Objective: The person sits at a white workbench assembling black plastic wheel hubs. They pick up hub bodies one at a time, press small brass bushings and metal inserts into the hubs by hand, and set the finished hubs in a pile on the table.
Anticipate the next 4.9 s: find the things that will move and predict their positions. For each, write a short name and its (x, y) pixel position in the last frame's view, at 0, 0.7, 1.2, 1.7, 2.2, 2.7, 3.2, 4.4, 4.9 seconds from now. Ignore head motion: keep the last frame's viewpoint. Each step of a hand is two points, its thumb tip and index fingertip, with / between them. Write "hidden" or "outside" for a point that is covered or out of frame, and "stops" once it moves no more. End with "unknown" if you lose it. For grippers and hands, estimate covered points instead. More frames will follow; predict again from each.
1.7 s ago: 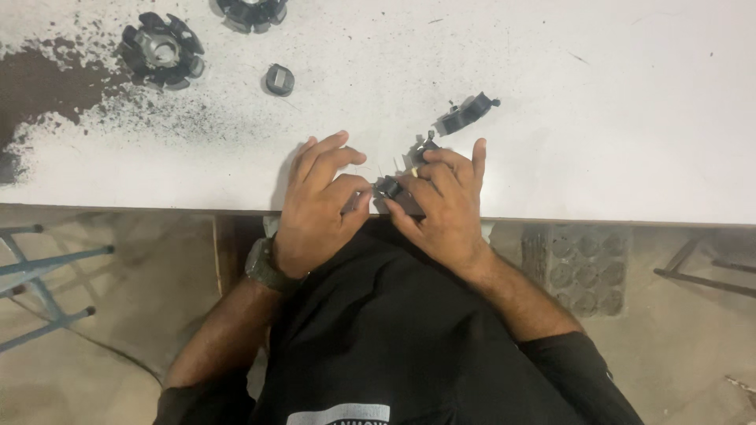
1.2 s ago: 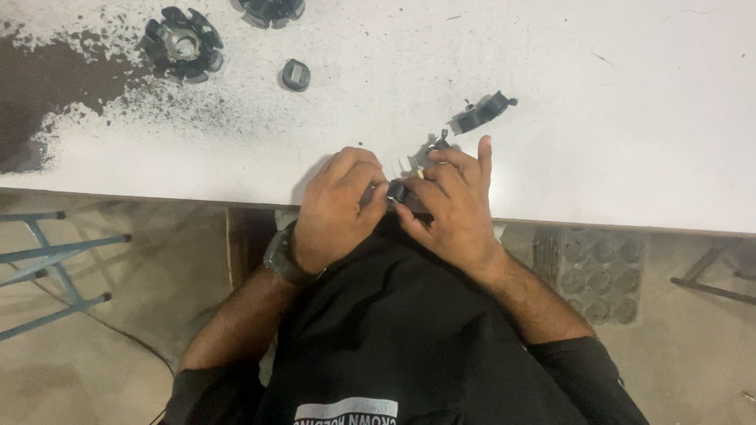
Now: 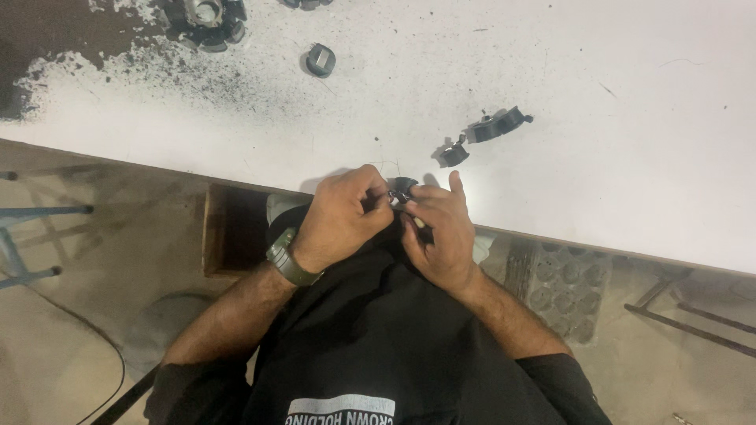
small blade with taped handle: (411, 215) (458, 183) (429, 171) (431, 168) (431, 175) (423, 216) (422, 218) (417, 208) (441, 165)
small black coil bobbin: (400, 190) (459, 163) (470, 147) stops
small black coil bobbin: (320, 60) (323, 64) (403, 184) (411, 184) (410, 189) (410, 189) (409, 188) (403, 180) (411, 179)
left hand: (385, 199)/(377, 198) (338, 75)/(326, 43) (413, 195)/(393, 172) (393, 193)/(403, 171) (371, 213)/(375, 205) (400, 209)/(393, 191) (392, 204)/(393, 200) (390, 201)/(389, 191) (399, 192)/(406, 173)
right hand: (408, 215)/(412, 206) (456, 192)/(453, 187) (422, 208)/(417, 180) (407, 201)/(420, 174) (404, 206)/(420, 182) (420, 217)/(430, 205) (413, 215)/(419, 210) (418, 209)/(418, 206) (417, 206)/(424, 175)

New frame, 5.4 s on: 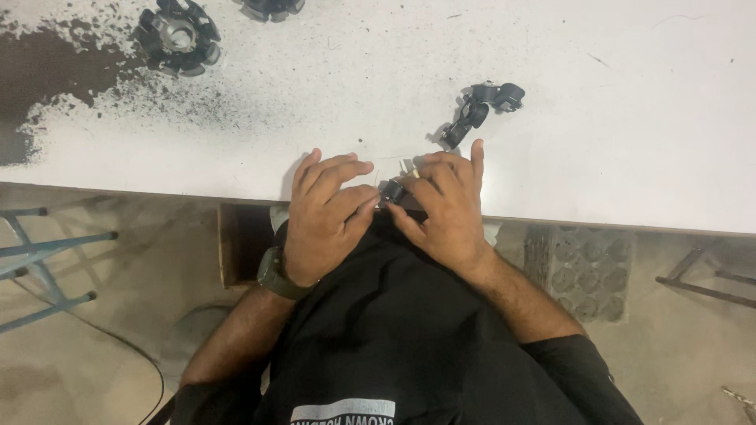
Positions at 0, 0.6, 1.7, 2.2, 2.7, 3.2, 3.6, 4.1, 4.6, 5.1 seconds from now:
small blade with taped handle: (412, 170) (409, 171) (432, 177) (413, 215) (403, 206) (538, 163) (578, 167) (591, 164) (540, 144) (508, 165)
small black coil bobbin: (392, 191) (389, 193) (399, 189) (395, 189) (395, 189) (430, 139) hidden hidden hidden hidden
black spoked hub with metal center: hidden hidden hidden hidden hidden outside outside outside outside (411, 154)
left hand: (370, 203)/(371, 196) (365, 203)/(362, 201) (383, 196)/(377, 193) (379, 202)/(371, 199) (381, 205)/(374, 203) (422, 192)/(415, 136) (564, 124)/(573, 92) (395, 220)/(411, 165) (355, 7)/outside (409, 182)/(428, 93)
right hand: (394, 208)/(403, 182) (390, 212)/(401, 185) (412, 206)/(414, 183) (409, 218)/(415, 209) (408, 213)/(407, 209) (527, 168)/(557, 159) (571, 180)/(599, 168) (589, 168)/(596, 165) (539, 150)/(545, 148) (505, 172)/(514, 169)

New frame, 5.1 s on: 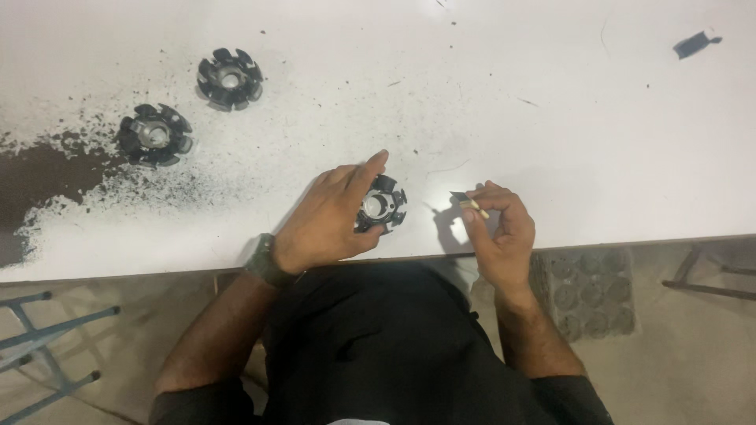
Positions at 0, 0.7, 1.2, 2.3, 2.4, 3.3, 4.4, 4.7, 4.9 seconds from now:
small blade with taped handle: (469, 203) (393, 224) (391, 225) (396, 223) (394, 220) (389, 235) (454, 179) (446, 199) (418, 210)
black spoked hub with metal center: (376, 205) (366, 219) (365, 220) (361, 222) (361, 223) (365, 229) (456, 171) (484, 155) (484, 155)
black spoked hub with metal center: (229, 79) (229, 79) (229, 79) (229, 79) (229, 79) (229, 79) (231, 77) (298, 161) (351, 208)
left hand: (379, 231)/(382, 150) (363, 225)/(358, 214) (369, 227)/(365, 218) (354, 216)/(343, 194) (355, 215)/(350, 194) (357, 217)/(353, 206) (267, 98)/(235, 53) (314, 194)/(296, 115) (379, 237)/(352, 186)
right hand: (467, 209)/(474, 206) (389, 226)/(397, 217) (388, 227)/(390, 217) (390, 224)/(397, 215) (389, 220)/(396, 211) (384, 234)/(386, 228) (452, 184)/(460, 176) (443, 200)/(451, 195) (420, 216)/(428, 209)

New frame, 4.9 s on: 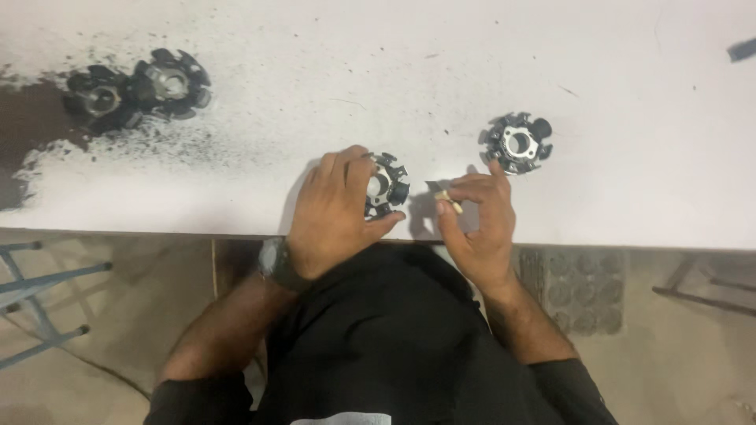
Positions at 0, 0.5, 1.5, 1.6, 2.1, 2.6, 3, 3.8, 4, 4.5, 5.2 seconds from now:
small blade with taped handle: (443, 195) (424, 195) (428, 216) (427, 216) (424, 217) (420, 218) (436, 211) (427, 208) (427, 204) (427, 219) (489, 167)
black spoked hub with metal center: (376, 185) (395, 205) (395, 208) (394, 208) (396, 208) (397, 207) (396, 208) (395, 211) (396, 212) (399, 214) (458, 166)
left hand: (398, 219)/(377, 162) (399, 215)/(391, 205) (397, 212)/(395, 195) (395, 211)/(392, 196) (400, 208)/(394, 200) (397, 207)/(391, 202) (392, 210)/(379, 192) (384, 208)/(389, 195) (394, 211)/(399, 195) (391, 215)/(389, 205) (297, 106)/(249, 41)
right hand: (443, 201)/(454, 194) (425, 199)/(433, 189) (423, 218)/(431, 208) (421, 218)/(428, 206) (418, 220)/(421, 209) (419, 216)/(421, 209) (430, 211)/(440, 203) (422, 208)/(428, 199) (424, 207)/(428, 195) (416, 218)/(424, 209) (489, 176)/(498, 171)

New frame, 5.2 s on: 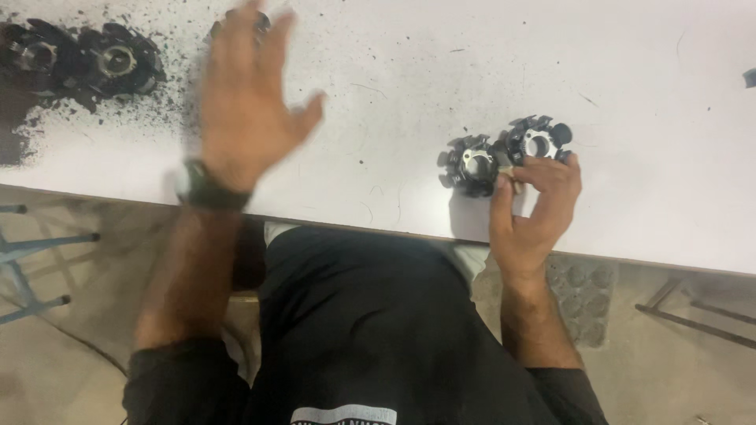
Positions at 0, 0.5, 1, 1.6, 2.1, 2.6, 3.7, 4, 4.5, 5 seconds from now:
small blade with taped handle: (506, 169) (473, 203) (449, 220) (433, 227) (433, 223) (429, 220) (430, 226) (431, 229) (442, 213) (528, 176)
black spoked hub with metal center: (240, 35) (368, 153) (411, 203) (405, 209) (405, 208) (406, 207) (408, 215) (407, 217) (419, 211) (529, 158)
black spoked hub with metal center: (118, 60) (118, 60) (118, 60) (118, 60) (118, 60) (118, 60) (118, 60) (118, 60) (118, 60) (192, 102)
left hand: (318, 88)/(279, 15) (383, 190)/(370, 101) (409, 215)/(414, 192) (402, 212)/(402, 200) (406, 212)/(402, 205) (404, 207)/(402, 203) (400, 203)/(401, 191) (394, 208)/(394, 194) (396, 216)/(392, 210) (239, 146)/(144, 56)
right hand: (504, 177)/(515, 173) (470, 204)/(482, 201) (442, 219)/(453, 213) (424, 223)/(430, 213) (425, 221)/(431, 213) (429, 218)/(429, 211) (422, 223)/(427, 215) (423, 225)/(428, 218) (438, 213)/(440, 206) (527, 185)/(539, 179)

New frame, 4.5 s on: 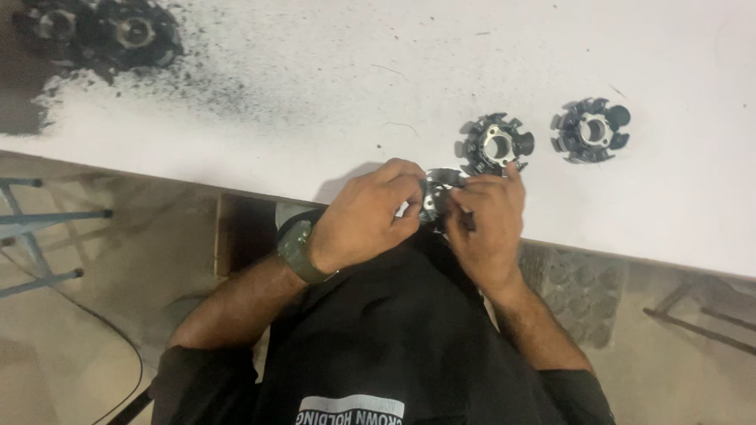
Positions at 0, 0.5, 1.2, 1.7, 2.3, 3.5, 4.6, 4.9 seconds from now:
small blade with taped handle: (458, 203) (550, 169) (460, 217) (447, 191) (439, 209) (455, 206) (445, 194) (440, 216)
black spoked hub with metal center: (435, 199) (552, 150) stops
black spoked hub with metal center: (135, 32) (209, 78) (423, 196) (417, 189) (413, 191) (416, 192) (421, 197) (422, 203)
left hand: (411, 204)/(407, 198) (255, 126)/(162, 28) (425, 218)/(417, 184) (400, 203)/(410, 189) (409, 196)/(409, 184) (412, 191)/(405, 171) (417, 192)/(416, 177) (406, 190)/(405, 181)
right hand: (454, 203)/(456, 195) (548, 177)/(561, 172) (453, 213)/(463, 207) (444, 193)/(452, 185) (429, 207)/(438, 194) (445, 201)/(455, 192) (439, 195)/(448, 184) (427, 212)/(439, 204)

